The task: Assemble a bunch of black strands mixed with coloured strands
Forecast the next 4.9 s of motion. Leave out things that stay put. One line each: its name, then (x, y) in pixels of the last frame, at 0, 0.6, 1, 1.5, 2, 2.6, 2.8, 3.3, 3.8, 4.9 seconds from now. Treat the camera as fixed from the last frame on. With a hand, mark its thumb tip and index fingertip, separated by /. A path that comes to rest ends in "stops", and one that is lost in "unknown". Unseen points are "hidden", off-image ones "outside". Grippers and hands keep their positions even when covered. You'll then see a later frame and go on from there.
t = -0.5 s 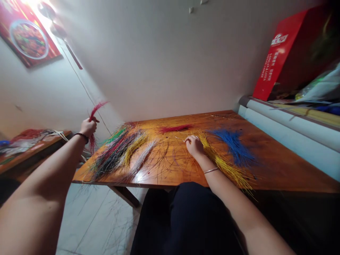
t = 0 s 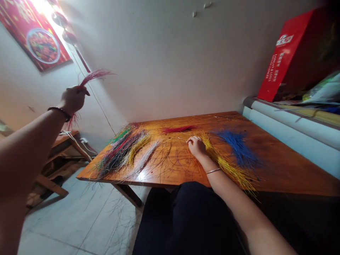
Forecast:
bunch of red strands: (79, 90) (165, 121) (180, 135) (181, 135) (177, 132) (177, 132) (177, 132) (178, 133) (178, 133) (176, 131)
left hand: (87, 90)/(88, 96) (166, 122)/(165, 123) (182, 136)/(183, 134) (185, 138)/(185, 133) (179, 134)/(180, 134) (179, 134)/(178, 135) (179, 134)/(179, 135) (179, 135)/(180, 135) (180, 135)/(179, 136) (176, 133)/(176, 135)
right hand: (191, 141)/(188, 143) (184, 144)/(182, 140) (184, 140)/(183, 135) (184, 130)/(182, 133) (184, 130)/(188, 130) (184, 130)/(186, 131) (185, 130)/(187, 131) (191, 127)/(188, 128) (193, 125)/(190, 127) (187, 129)/(189, 130)

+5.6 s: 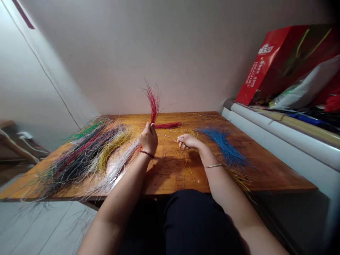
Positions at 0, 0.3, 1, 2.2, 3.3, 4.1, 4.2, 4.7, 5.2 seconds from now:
bunch of red strands: (151, 126) (152, 127) (163, 129) (166, 131) (166, 131) (152, 126) (152, 127) (154, 127) (156, 127)
left hand: (153, 125)/(154, 128) (153, 125)/(155, 128) (165, 131)/(163, 133) (167, 133)/(166, 134) (167, 133)/(165, 133) (155, 125)/(154, 128) (155, 125)/(154, 129) (157, 126)/(155, 129) (157, 127)/(156, 130)
right hand: (177, 139)/(178, 144) (175, 151)/(179, 155) (177, 129)/(176, 127) (179, 130)/(179, 129) (181, 125)/(181, 126) (180, 131)/(182, 134) (178, 135)/(179, 137) (179, 137)/(179, 136) (177, 138)/(177, 136)

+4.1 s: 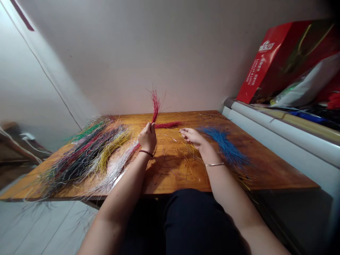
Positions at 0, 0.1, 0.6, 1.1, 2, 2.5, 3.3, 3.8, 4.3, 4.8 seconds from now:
bunch of red strands: (151, 126) (152, 126) (154, 126) (155, 127) (170, 133) (181, 126) (172, 132) stops
left hand: (154, 125)/(153, 128) (154, 125)/(154, 128) (156, 126)/(155, 129) (157, 126)/(156, 130) (172, 137)/(173, 134) (181, 142)/(179, 139) (172, 130)/(173, 130) (170, 129)/(170, 131) (170, 129)/(169, 131) (173, 132)/(173, 132)
right hand: (180, 131)/(182, 133) (178, 134)/(179, 136) (179, 136)/(179, 135) (177, 137)/(177, 135) (176, 127)/(172, 131) (187, 121)/(185, 126) (175, 129)/(174, 128) stops

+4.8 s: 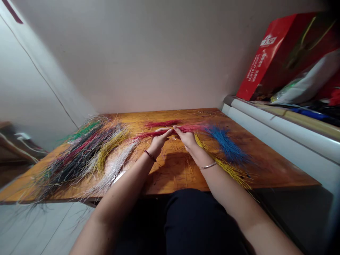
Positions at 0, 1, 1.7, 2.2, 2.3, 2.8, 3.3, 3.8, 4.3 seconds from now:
bunch of red strands: (172, 131) (170, 130) (171, 130) (168, 130) (167, 129) (165, 128) (163, 128) (166, 129) (171, 133)
left hand: (172, 130)/(172, 130) (171, 130)/(168, 133) (173, 133)/(173, 129) (169, 129)/(168, 129) (168, 129)/(167, 128) (166, 127)/(165, 127) (168, 127)/(167, 127) (173, 130)/(171, 129) (176, 133)/(175, 132)
right hand: (174, 127)/(173, 128) (174, 127)/(173, 129) (175, 127)/(175, 129) (173, 129)/(172, 129) (173, 128)/(173, 128) (175, 128)/(174, 126) (172, 132)/(171, 132) (173, 134)/(169, 130) (175, 126)/(172, 129)

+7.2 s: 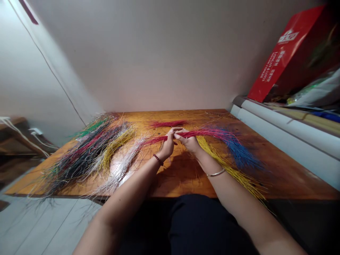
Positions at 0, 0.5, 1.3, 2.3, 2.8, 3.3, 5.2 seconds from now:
bunch of red strands: (181, 135) (183, 135) (181, 134) (180, 131) (181, 131) (180, 133) (174, 121)
left hand: (172, 131)/(182, 130) (175, 130)/(182, 129) (176, 130)/(184, 131) (169, 126)/(177, 124) (172, 128)/(180, 129) (173, 129)/(180, 132) (171, 114)/(172, 117)
right hand: (175, 135)/(175, 135) (176, 134)/(175, 135) (179, 131)/(178, 134) (189, 125)/(188, 127) (191, 123)/(188, 126) (182, 127)/(184, 134) (169, 145)/(169, 141)

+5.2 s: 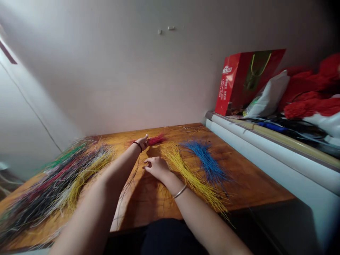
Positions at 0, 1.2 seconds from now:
bunch of red strands: (151, 142) (142, 146)
left hand: (149, 134)/(150, 137) (70, 183)/(68, 183)

